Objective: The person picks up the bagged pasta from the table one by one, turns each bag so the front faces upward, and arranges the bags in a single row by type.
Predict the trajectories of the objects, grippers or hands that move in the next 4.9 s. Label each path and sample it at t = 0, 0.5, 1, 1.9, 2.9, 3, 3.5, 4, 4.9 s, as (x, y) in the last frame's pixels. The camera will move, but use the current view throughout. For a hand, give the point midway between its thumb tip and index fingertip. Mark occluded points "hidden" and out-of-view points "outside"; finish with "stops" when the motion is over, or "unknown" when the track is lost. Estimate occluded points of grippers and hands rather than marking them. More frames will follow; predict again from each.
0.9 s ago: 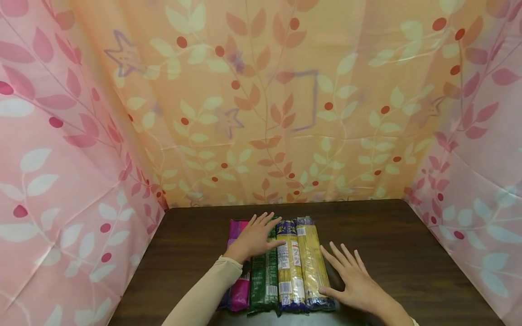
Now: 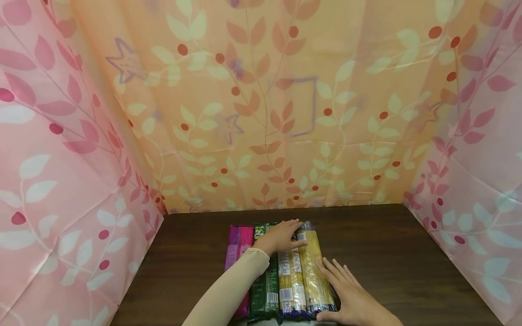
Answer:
yellow spaghetti bag with navy label: (314, 268) (314, 268) (314, 268) (314, 268) (316, 263) (316, 262) (317, 260) stops
left hand: (305, 235) (309, 234) (310, 236) (309, 236) (312, 224) (312, 223) (309, 221) (304, 216) (308, 219)
right hand: (316, 290) (315, 291) (315, 290) (319, 293) (318, 287) (319, 287) (319, 283) (324, 280) (325, 284)

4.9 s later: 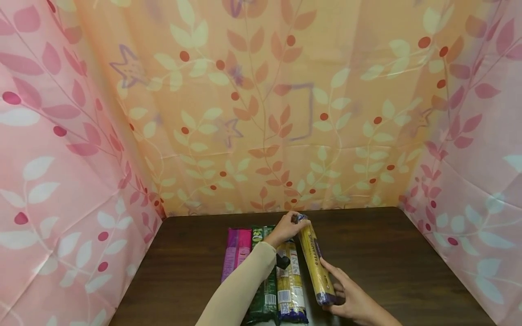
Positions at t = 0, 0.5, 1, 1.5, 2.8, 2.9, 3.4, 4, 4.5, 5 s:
yellow spaghetti bag with navy label: (314, 258) (319, 258) (324, 257) (329, 257) stops
left hand: (305, 221) (306, 223) (310, 223) (313, 226) (302, 231) (298, 231) (291, 238) stops
right hand: (322, 284) (326, 282) (331, 281) (337, 281) (333, 283) (325, 284) (300, 297) (295, 301) (294, 299) (297, 297)

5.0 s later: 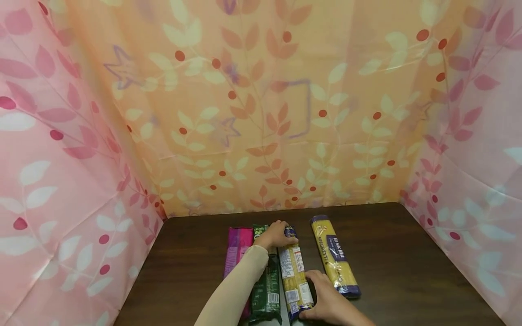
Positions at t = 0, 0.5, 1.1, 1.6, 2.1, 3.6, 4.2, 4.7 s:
yellow spaghetti bag with ornate blue ends: (293, 269) (295, 267) (298, 262) (298, 257) (299, 255) (301, 255) stops
left hand: (292, 235) (291, 229) (293, 223) (288, 218) (287, 215) (289, 215) (292, 218) (292, 220)
right hand: (299, 296) (301, 291) (304, 286) (306, 280) (306, 278) (308, 281) stops

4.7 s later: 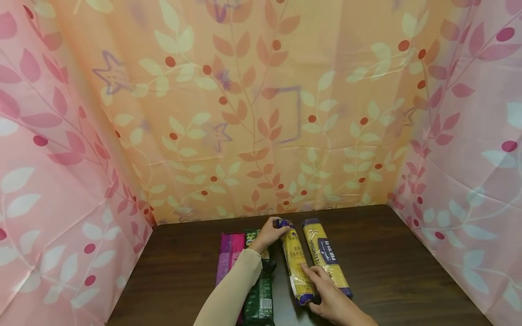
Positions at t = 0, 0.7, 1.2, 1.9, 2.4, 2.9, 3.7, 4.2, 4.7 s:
left hand: (284, 224) (283, 226) (281, 227) (265, 235) (261, 237) (261, 238) (262, 240) (262, 238) (262, 234)
right hand: (301, 287) (301, 288) (302, 291) (298, 297) (274, 302) (264, 308) (263, 307) (262, 306) (262, 302)

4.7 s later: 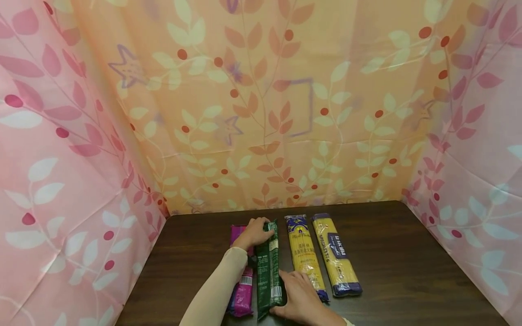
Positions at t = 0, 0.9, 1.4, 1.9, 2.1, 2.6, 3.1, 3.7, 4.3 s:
green spaghetti bag with red front label: (269, 266) (275, 254) (274, 250) (276, 249) (276, 249) (276, 248) (277, 250) (278, 252) (277, 255)
left hand: (272, 227) (269, 213) stops
right hand: (270, 293) (279, 276) (279, 276) (282, 276) (282, 277) (282, 274) (282, 276) stops

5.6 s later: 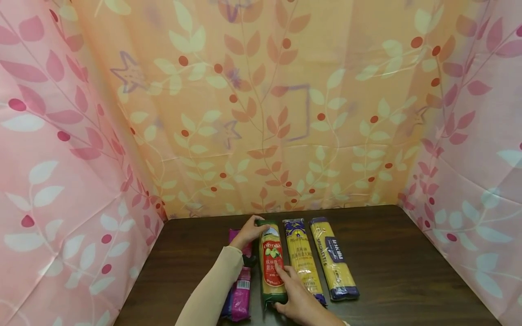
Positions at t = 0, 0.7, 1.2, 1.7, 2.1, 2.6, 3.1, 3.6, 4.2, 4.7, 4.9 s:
left hand: (265, 224) (266, 228) (266, 228) (263, 227) (249, 234) (246, 238) (246, 239) (247, 239) (246, 239) (244, 236) (245, 232)
right hand: (271, 287) (271, 288) (270, 288) (269, 293) (256, 299) (241, 304) (239, 302) (238, 302) (239, 300) stops

